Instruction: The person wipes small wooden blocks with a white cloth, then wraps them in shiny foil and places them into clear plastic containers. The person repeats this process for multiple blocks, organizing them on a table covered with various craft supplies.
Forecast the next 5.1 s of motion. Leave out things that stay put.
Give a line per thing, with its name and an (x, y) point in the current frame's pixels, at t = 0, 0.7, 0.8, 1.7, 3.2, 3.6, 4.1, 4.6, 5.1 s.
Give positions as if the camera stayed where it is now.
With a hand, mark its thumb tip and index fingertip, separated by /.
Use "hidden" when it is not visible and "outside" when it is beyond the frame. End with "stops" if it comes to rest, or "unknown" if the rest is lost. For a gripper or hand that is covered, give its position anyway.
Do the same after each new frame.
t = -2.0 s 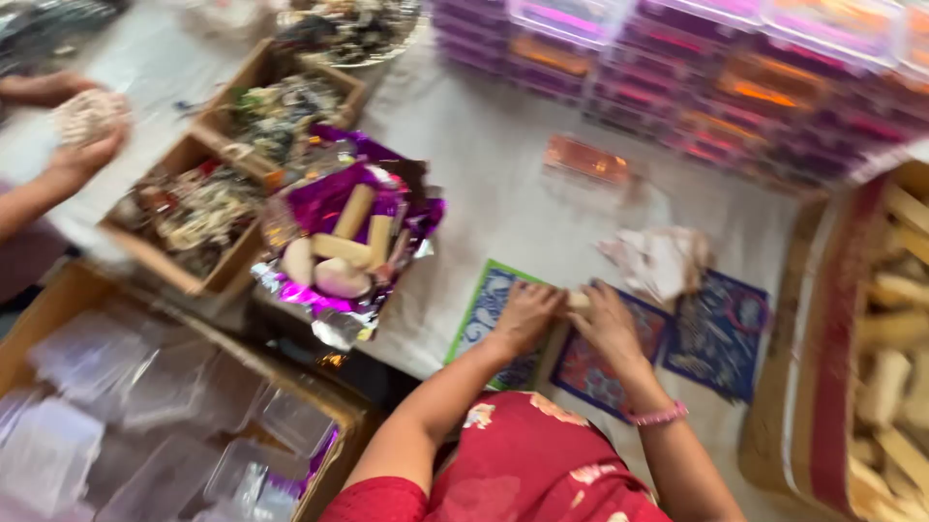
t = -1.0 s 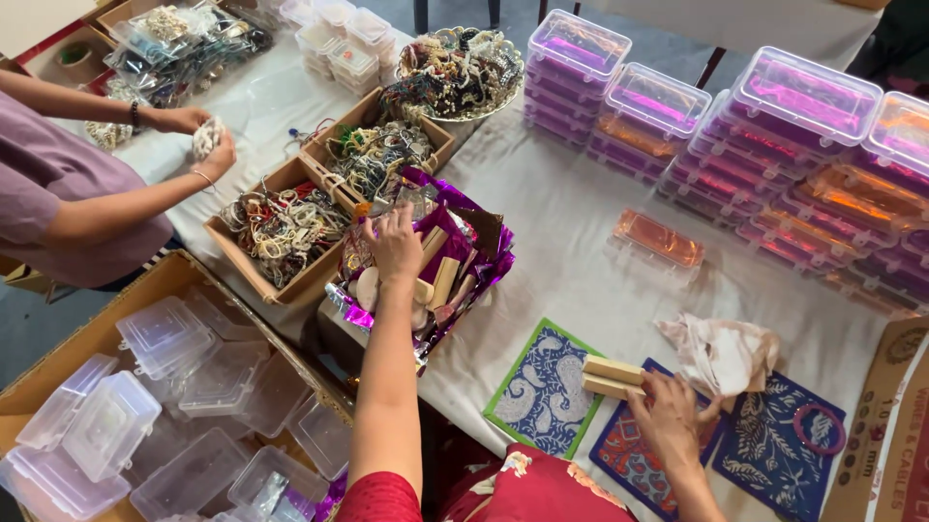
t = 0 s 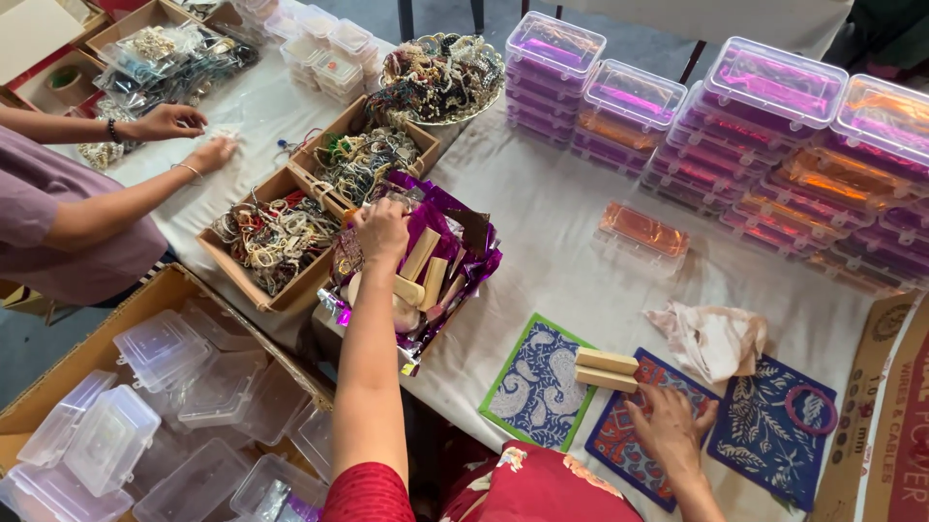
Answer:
pair of small wooden blocks: (605, 370) (605, 370) (605, 370) (616, 344) (621, 350) (621, 346) hidden hidden hidden
purple and silver foil sheet: hidden (423, 136) (479, 160) (623, 300) (623, 304) (633, 314) (626, 316) stops
left hand: (409, 216)/(403, 210) (441, 157)/(436, 152) (493, 181)/(491, 175) (599, 388)/(603, 372) (601, 348)/(605, 344) (600, 351)/(595, 341) (605, 327)/(600, 321) (605, 321)/(598, 318) (596, 315)/(590, 290)
right hand: (628, 405)/(642, 385) (613, 403)/(634, 364) (601, 402)/(617, 350) (615, 363)/(627, 339) (626, 380)/(637, 372) (628, 364)/(639, 364) (633, 341)/(638, 342) (615, 351)/(615, 324) (612, 358)/(613, 327)

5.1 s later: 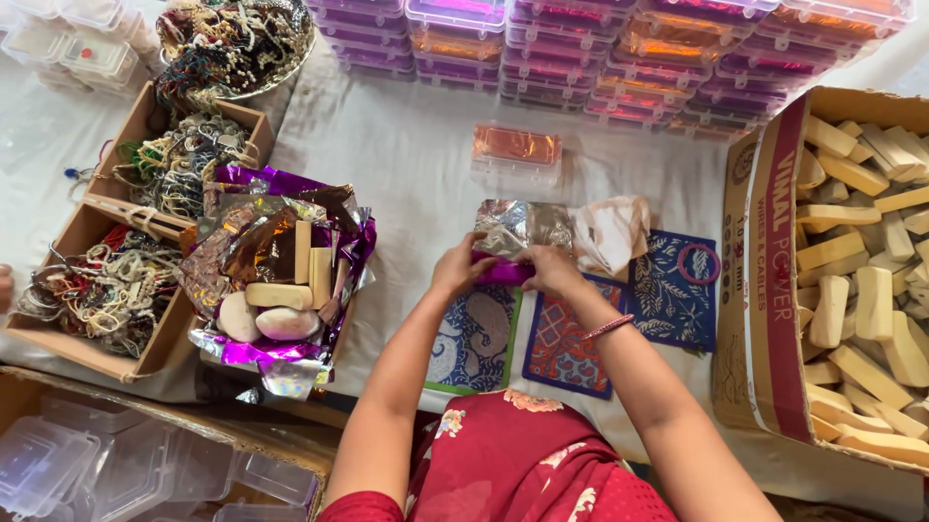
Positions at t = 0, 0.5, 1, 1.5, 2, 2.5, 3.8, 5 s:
purple and silver foil sheet: (520, 244) (525, 254) (523, 263) (522, 267) (522, 269) (528, 280) (522, 283) (507, 259)
left hand: (495, 256)/(482, 232) (510, 295)/(519, 269) (515, 312)/(519, 290) (510, 310)/(518, 276) (516, 291)/(512, 272) (518, 288)/(512, 269) (514, 292)/(517, 270) (505, 269)/(504, 267)
right hand: (523, 290)/(515, 260) (527, 305)/(512, 266) (530, 281)/(538, 262) (531, 305)/(522, 283) (533, 295)/(523, 274) (530, 269)/(533, 263) (537, 290)/(524, 273) (527, 277)/(526, 256)

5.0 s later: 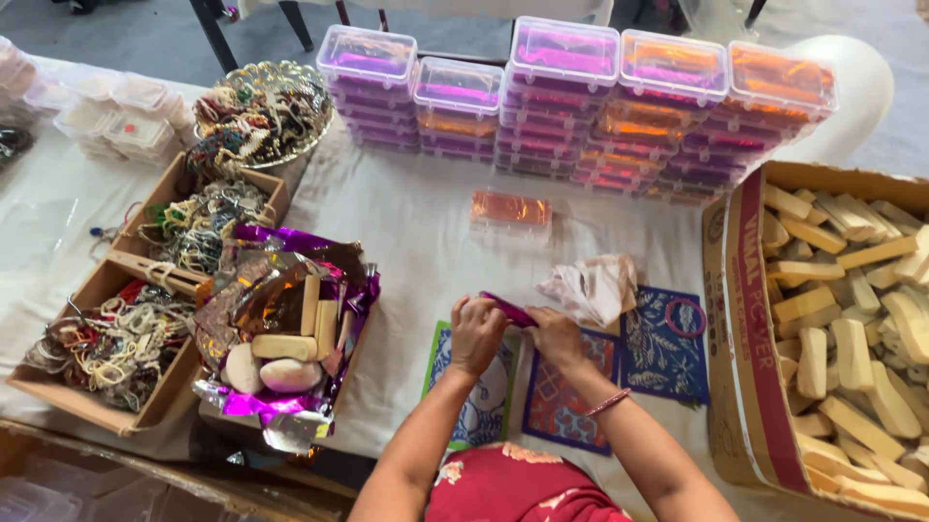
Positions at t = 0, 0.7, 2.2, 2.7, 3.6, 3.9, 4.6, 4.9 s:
purple and silver foil sheet: (508, 310) (494, 205) (502, 220) (502, 220) (502, 220) (455, 193) (456, 86) (465, 81)
clear plastic container with orange foil packet: (509, 218) (509, 218) (516, 215) (513, 214) (505, 220) (455, 181) (457, 72) (453, 69)
left hand: (506, 320)/(505, 319) (493, 317)/(483, 304) stops
right hand: (527, 328)/(525, 308) (517, 223)/(517, 202) (463, 241)/(481, 215) (501, 241)/(532, 215) (514, 247)/(524, 234) (478, 213)/(486, 202) (472, 92)/(470, 85) (471, 94)/(470, 93)

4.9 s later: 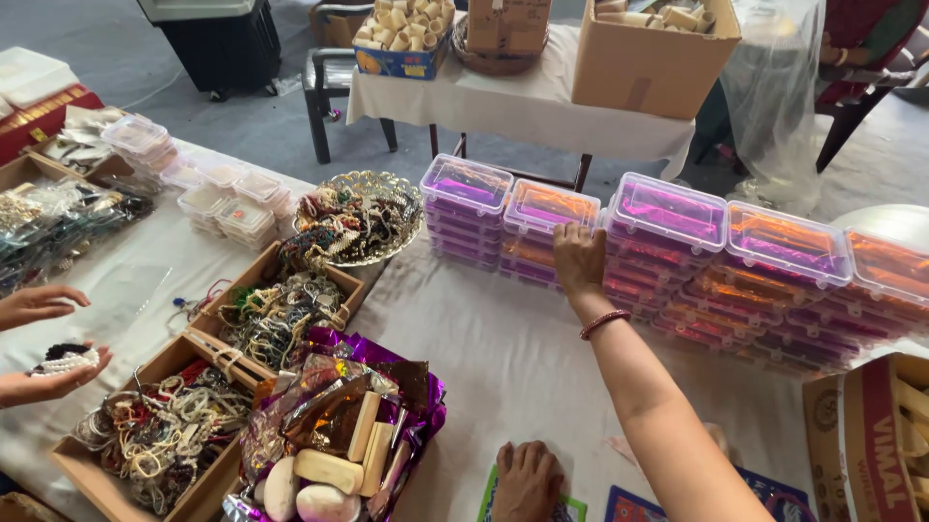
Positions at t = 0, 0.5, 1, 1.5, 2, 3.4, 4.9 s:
white cloth: (693, 466) (693, 466) (693, 466) (693, 466) (693, 466) outside outside
left hand: (560, 484)/(550, 460) (565, 475)/(561, 454) (567, 472)/(559, 450) (566, 477)/(560, 452) outside/(596, 500) (599, 501)/(634, 511) outside/(624, 513)
right hand: (565, 234)/(563, 233) (621, 427)/(632, 400) outside outside outside outside outside

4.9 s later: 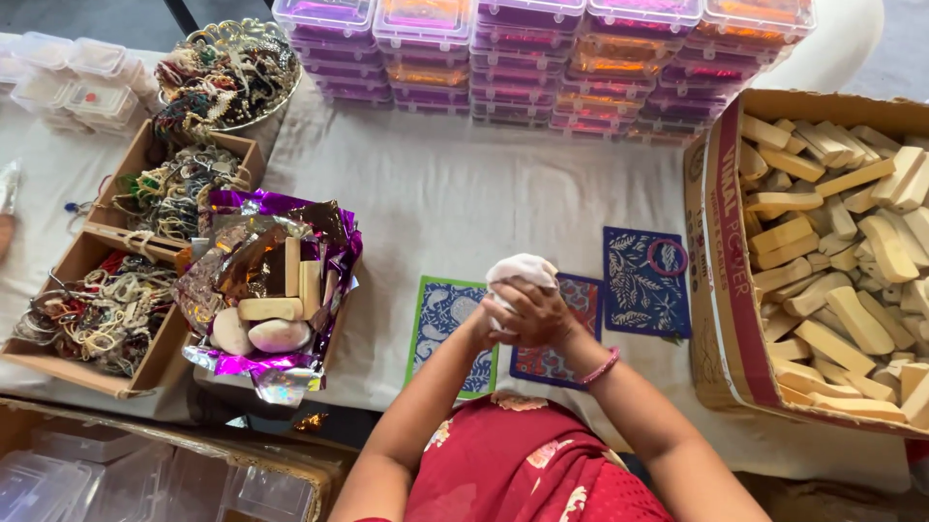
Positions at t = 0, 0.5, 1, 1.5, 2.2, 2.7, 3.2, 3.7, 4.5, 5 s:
white cloth: (521, 276) (546, 268) (531, 257) (533, 259) (531, 265) (510, 323) (530, 267) (535, 240) (567, 261) (526, 263)
small pale wooden block: hidden (494, 259) (499, 272) (499, 272) (499, 272) (499, 272) hidden hidden (534, 285) (512, 283)
small pale wooden block: hidden hidden hidden hidden hidden (468, 247) (458, 267) stops
left hand: (511, 275)/(527, 269) (503, 267)/(488, 246) (529, 266)/(542, 261) (523, 271)/(534, 260) (528, 285)/(527, 262) (489, 264)/(475, 241) (523, 273)/(536, 264) (523, 270)/(538, 266) (530, 279)/(541, 268) (529, 275)/(538, 264)
right hand: (487, 330)/(485, 302) (543, 280)/(540, 251) (516, 265)/(527, 236) (495, 289)/(501, 259) (537, 246)/(534, 241) (504, 300)/(501, 288) (521, 275)/(530, 250) (512, 279)/(508, 269) (572, 237)/(565, 239) (555, 243)/(542, 247)

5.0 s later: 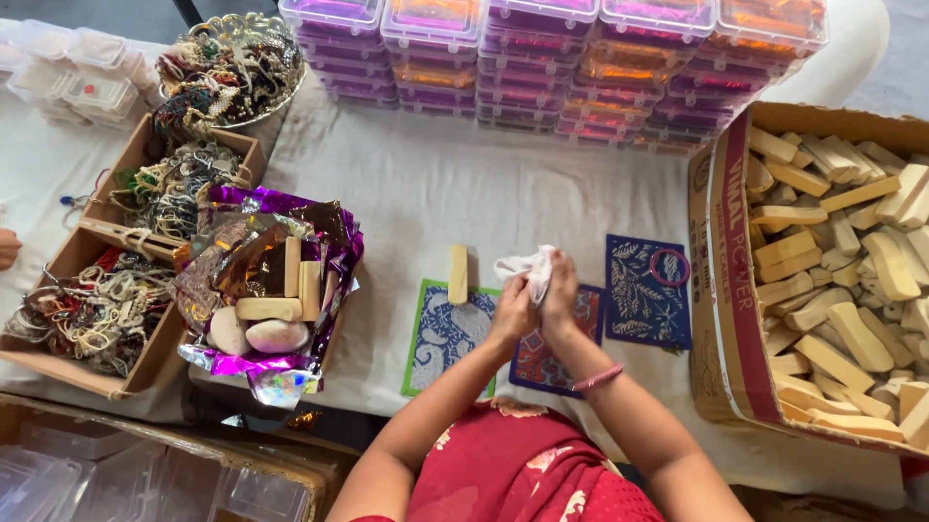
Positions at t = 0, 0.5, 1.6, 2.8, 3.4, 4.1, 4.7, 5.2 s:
white cloth: (528, 271) (518, 302) (527, 274) (493, 348) (492, 306) (519, 256) (511, 320) (535, 315)
small pale wooden block: (514, 291) (491, 287) (491, 287) (491, 287) hidden hidden (458, 260) hidden
small pale wooden block: (459, 274) (465, 263) (506, 302) (477, 257) (471, 279) (471, 279) (471, 279) hidden
left hand: (531, 283)/(540, 272) (478, 278)/(464, 249) (507, 269)/(520, 267) (466, 255)/(461, 250) (476, 271)/(482, 258) (512, 272)/(531, 281) (467, 262)/(439, 251) (486, 267)/(488, 246)
right hand: (558, 252)/(544, 255) (525, 290)/(533, 273) (538, 263)/(536, 247) (499, 321)/(492, 296) (496, 299)/(493, 285) (506, 269)/(516, 243) (512, 306)/(509, 293) (528, 300)/(530, 287)

